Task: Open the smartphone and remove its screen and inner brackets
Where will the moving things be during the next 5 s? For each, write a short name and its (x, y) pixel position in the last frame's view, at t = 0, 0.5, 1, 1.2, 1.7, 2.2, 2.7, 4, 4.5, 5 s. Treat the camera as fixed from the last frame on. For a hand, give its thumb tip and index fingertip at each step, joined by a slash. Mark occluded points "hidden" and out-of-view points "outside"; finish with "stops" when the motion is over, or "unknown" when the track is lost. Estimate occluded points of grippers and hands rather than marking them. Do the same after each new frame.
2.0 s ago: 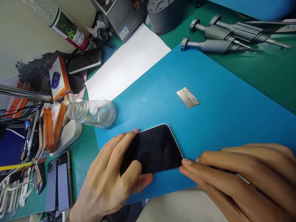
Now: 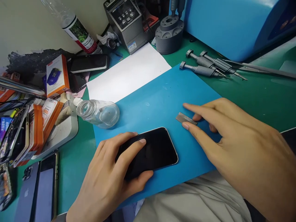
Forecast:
thin metal pry blade: (185, 119) (181, 129) (176, 140) (174, 145) (174, 142) (175, 144) (176, 142) (176, 141) (174, 143) (177, 145)
left hand: (143, 160)/(142, 141) (144, 160)/(144, 131) (154, 165)/(141, 132) (155, 166)/(140, 132) (157, 169)/(139, 132) (155, 164)/(140, 129) (156, 160)/(142, 135) (151, 158)/(141, 133) (155, 156)/(141, 140) (154, 158)/(140, 140)

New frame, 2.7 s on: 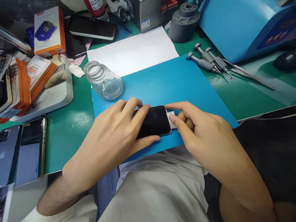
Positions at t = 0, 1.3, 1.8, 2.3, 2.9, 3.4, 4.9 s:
thin metal pry blade: (172, 120) (171, 119) (171, 119) (172, 122) (171, 122) (184, 109) (193, 102)
left hand: (152, 132)/(146, 108) (150, 129)/(144, 107) (154, 128)/(142, 114) (153, 129)/(142, 114) (150, 129)/(140, 115) (149, 128)/(141, 115) (153, 131)/(147, 108)
right hand: (174, 114)/(165, 110) (172, 113)/(164, 106) (174, 116)/(165, 106) (172, 117)/(162, 107) (173, 119)/(163, 107) (191, 104)/(182, 96) (167, 127)/(162, 100)

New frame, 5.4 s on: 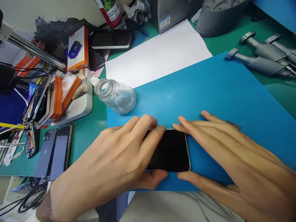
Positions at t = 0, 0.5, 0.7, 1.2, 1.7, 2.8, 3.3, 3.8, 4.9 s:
pale green smartphone with black screen: (160, 150) (159, 151) (160, 151) (163, 151) (163, 152) (164, 162) (171, 150) (146, 153) (168, 179)
left hand: (159, 158)/(161, 128) (163, 160)/(157, 135) (160, 158)/(156, 134) (162, 159)/(163, 131) (162, 160)/(159, 133) (169, 165)/(173, 138) (136, 157)/(124, 118) unknown
right hand: (181, 165)/(179, 121) (181, 166)/(179, 121) (180, 166)/(179, 120) (188, 160)/(186, 119) (197, 155)/(182, 133) (204, 155)/(180, 134) (222, 144)/(198, 120) (183, 152)/(176, 116) (186, 218)/(187, 100)

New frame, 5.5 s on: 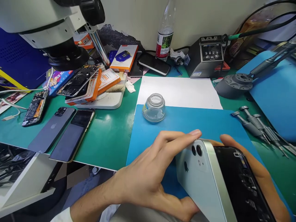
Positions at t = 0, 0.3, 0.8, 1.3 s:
pale green smartphone with black screen: (215, 182) (217, 184) (222, 186) (211, 175)
left hand: outside/(202, 122) (205, 220)/(201, 124) (199, 211)/(203, 128) (189, 199)/(202, 131)
right hand: (196, 189)/(220, 139) (191, 197)/(209, 140) (226, 182)/(218, 145) (218, 209)/(219, 141)

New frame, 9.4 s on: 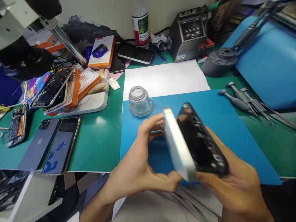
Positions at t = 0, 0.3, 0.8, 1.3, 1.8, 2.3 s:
pale green smartphone with black screen: (187, 142) (155, 133) (148, 144) (147, 154) (146, 162) (142, 161)
left hand: (183, 178)/(167, 114) (178, 160)/(154, 116) (159, 163)/(160, 126) (149, 175)/(162, 133) (158, 191)/(160, 143) (153, 184)/(152, 139)

